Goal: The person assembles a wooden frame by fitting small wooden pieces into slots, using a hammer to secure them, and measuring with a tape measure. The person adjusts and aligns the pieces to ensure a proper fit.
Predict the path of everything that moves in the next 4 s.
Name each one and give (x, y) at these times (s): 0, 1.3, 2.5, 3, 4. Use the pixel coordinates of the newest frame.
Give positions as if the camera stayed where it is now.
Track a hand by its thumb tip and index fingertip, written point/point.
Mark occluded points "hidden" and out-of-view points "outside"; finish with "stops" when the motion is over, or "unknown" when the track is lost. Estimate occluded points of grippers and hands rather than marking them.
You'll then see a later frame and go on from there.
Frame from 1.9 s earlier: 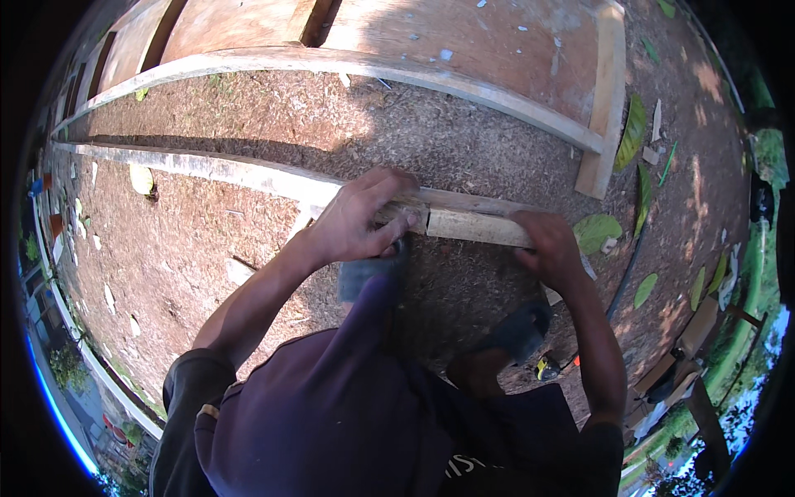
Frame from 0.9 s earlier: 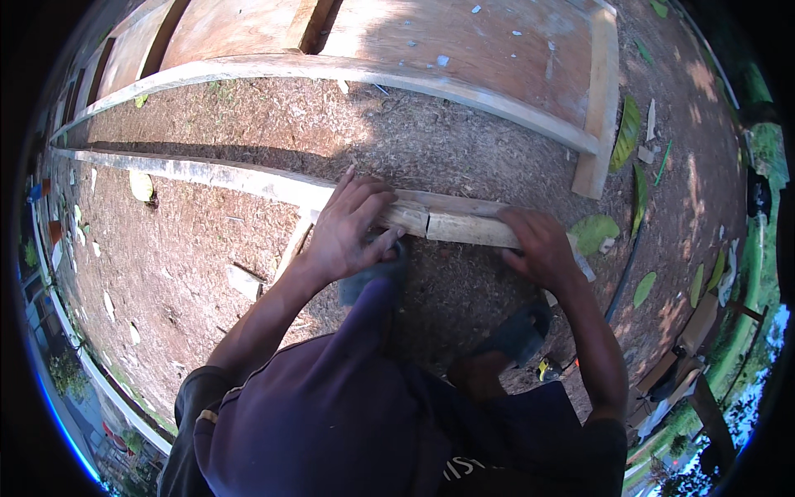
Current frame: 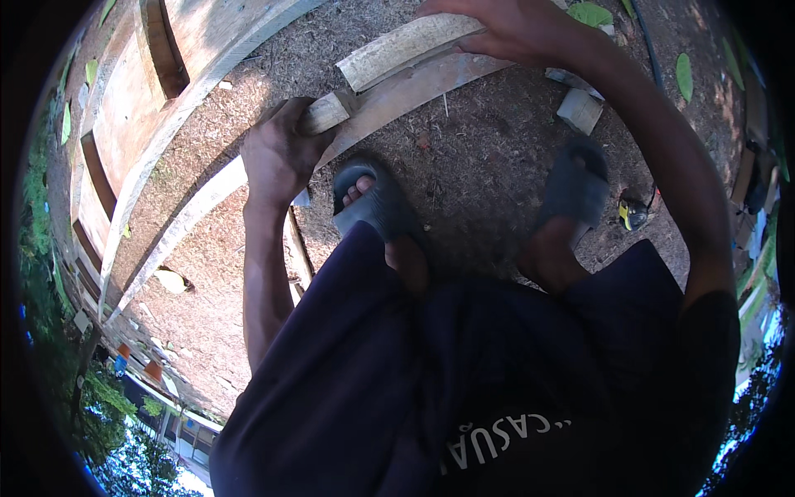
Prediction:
short wooden block: (416, 41) (431, 83) (437, 87) (462, 78) (462, 78)
long wooden beam: (211, 195) (211, 216) (217, 208) stops
hatchet with wooden handle: (297, 246) (297, 246) (297, 246) (297, 246) (289, 227)
left hand: (333, 130)/(310, 105) (347, 154)/(326, 125) (258, 257)/(258, 255) (258, 249)/(257, 247) (293, 243)/(292, 242)
right hand: (466, 46)/(426, 14) (468, 89)/(434, 56) (462, 108)/(434, 48) (451, 209)/(442, 196) (413, 230)/(411, 216)

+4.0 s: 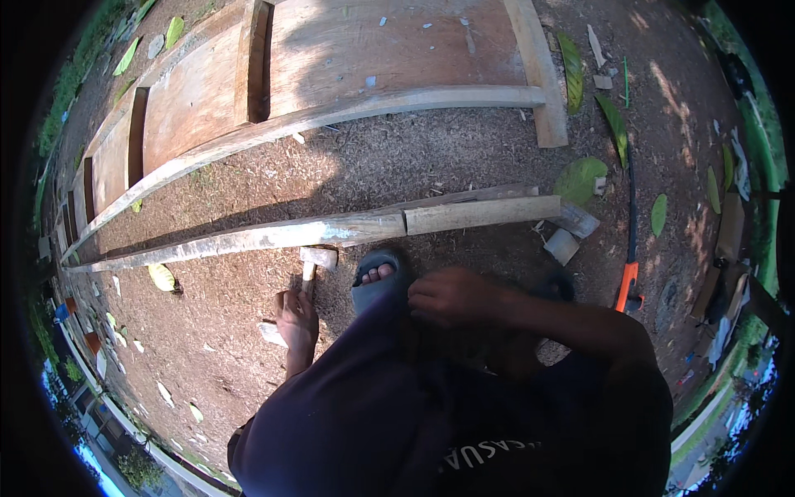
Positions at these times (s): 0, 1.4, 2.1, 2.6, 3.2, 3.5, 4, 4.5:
hatchet with wooden handle: (308, 281) (584, 198) (605, 194) (578, 177) (559, 295) (505, 257) (453, 317) (435, 278)
small metal nail: hidden (312, 237) (631, 225) (425, 161) (448, 200) (435, 209) (425, 227) (426, 225)
left hand: (301, 295)/(299, 294) (308, 293)/(316, 258) (621, 293)/(608, 296) (422, 160)/(435, 152) (442, 210)/(444, 213) (435, 215)/(437, 216) (417, 226)/(422, 228) (415, 222)/(422, 229)
right hand: (417, 315)/(419, 304) (504, 236)/(478, 220) (599, 227)/(591, 233) (586, 226)/(579, 232) (544, 349)/(540, 367) (476, 305)/(462, 326) (404, 357)/(398, 365) (322, 332)/(393, 314)

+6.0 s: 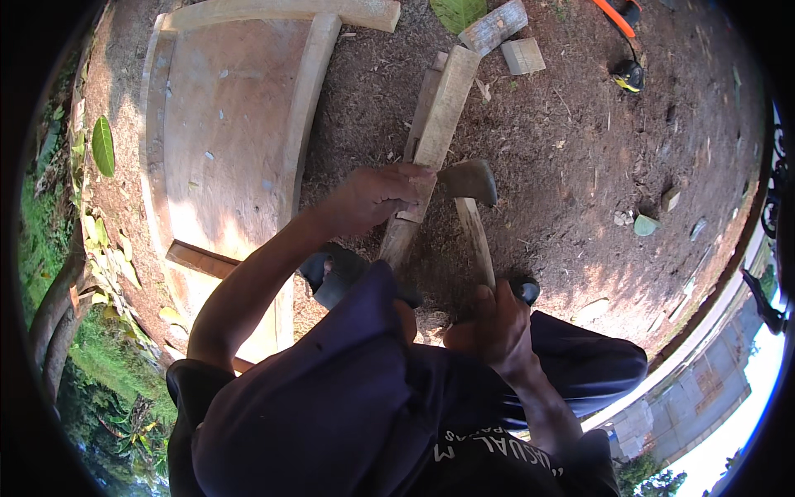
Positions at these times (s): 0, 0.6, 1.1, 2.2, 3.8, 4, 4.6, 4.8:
short wooden block: (441, 128) (437, 137) (434, 138) (430, 138) (429, 147) stops
hatchet with wooden handle: (476, 237) (486, 199) (470, 206) (476, 214) (540, 231) (454, 255) (634, 287) (457, 248)
small metal nail: (420, 193) (411, 206) (411, 206) (411, 206) (411, 206) hidden hidden hidden
left hand: (403, 207)/(413, 204) (468, 100)/(426, 42) (473, 104)/(453, 46) (470, 100)/(451, 47) (463, 103)/(448, 55) (465, 96)/(452, 49) (472, 108)/(452, 52) (474, 107)/(461, 51)
right hand: (476, 311)/(477, 298) (487, 237)/(473, 252) (476, 243)/(464, 259) (471, 278)/(478, 268) (493, 301)/(496, 297) (463, 302)/(478, 305) (497, 300)/(511, 290) (468, 305)/(478, 292)

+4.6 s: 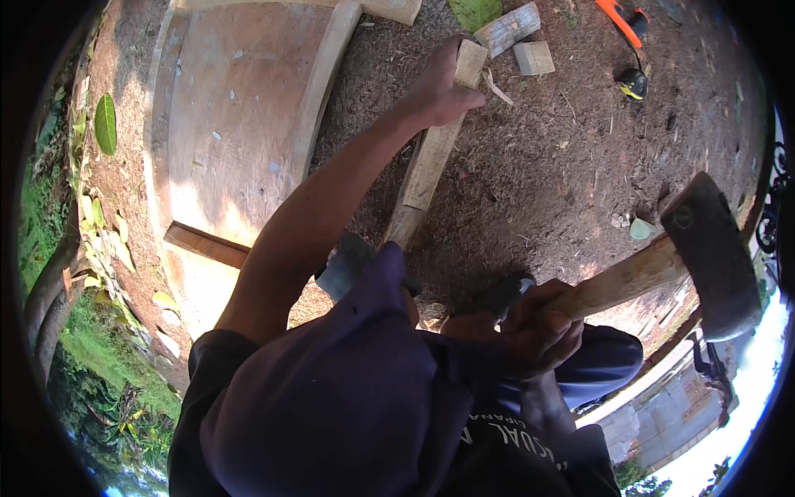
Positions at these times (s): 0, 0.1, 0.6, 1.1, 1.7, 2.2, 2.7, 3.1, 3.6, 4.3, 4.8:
hatchet with wooden handle: (634, 276) (463, 231) (506, 206) (621, 275) (500, 208) (625, 269) (461, 231) (465, 230) (456, 247) (467, 230) (583, 182)
right hand: (503, 281)/(516, 274) (471, 288)/(481, 276) (483, 281)/(492, 271) (497, 295)/(511, 285) (483, 278)/(489, 269) (508, 279)/(507, 291) (461, 280)/(479, 274) (461, 282)/(473, 281) (464, 267)/(444, 292) (465, 271)/(467, 292) (508, 266)/(515, 263)

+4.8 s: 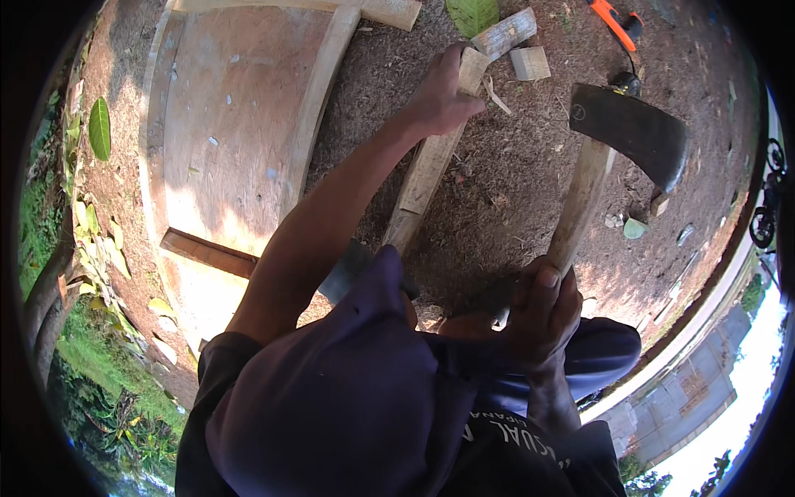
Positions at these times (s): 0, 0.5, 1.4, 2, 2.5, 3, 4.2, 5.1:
hatchet with wooden handle: (581, 193) (466, 235) (556, 212) (460, 237) (567, 242) (467, 243) (477, 232) (451, 254)
right hand: (509, 275)/(515, 272) (466, 299)/(481, 285) (514, 283)/(513, 276) (461, 295)/(476, 283) (496, 296)/(502, 296) (465, 292)/(475, 291) (461, 310)/(477, 285) (456, 303)/(470, 292)

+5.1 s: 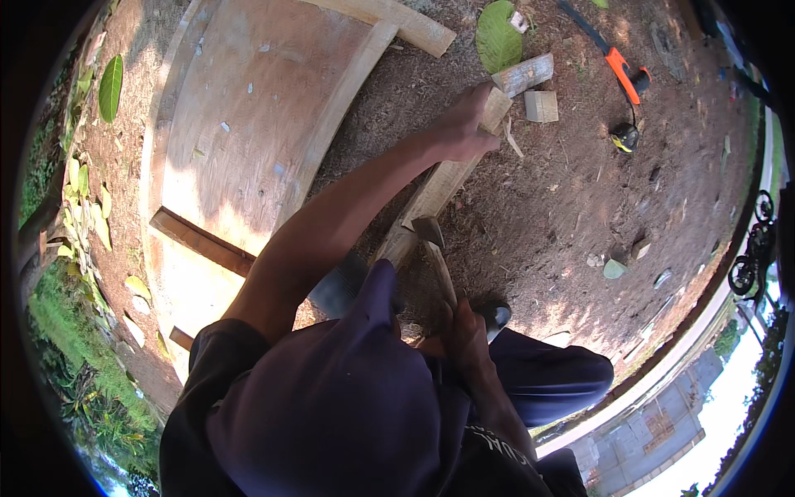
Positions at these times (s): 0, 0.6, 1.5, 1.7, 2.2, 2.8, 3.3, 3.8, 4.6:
short wooden block: (453, 166) (455, 163) (445, 160) (449, 157) (441, 153) stops
hatchet with wooden handle: (441, 273) (484, 314) (498, 332) (431, 272) (439, 263) (455, 277) (430, 274) (495, 303) (544, 242)
left hand: (493, 141)/(489, 83) (497, 132)/(494, 84) (493, 131)/(486, 78) (490, 132)/(486, 84) (481, 133)/(462, 132) (474, 128)/(448, 133) (480, 126)/(450, 132) (472, 125)/(441, 119) (479, 123)/(445, 115)
right hand: (442, 321)/(454, 312) (454, 324)/(458, 320) (447, 323)/(462, 322) (436, 302)/(449, 310) (445, 284)/(422, 302) (442, 296)/(414, 303) (437, 290)/(415, 308) (492, 302)/(470, 309) (544, 272)/(541, 291)

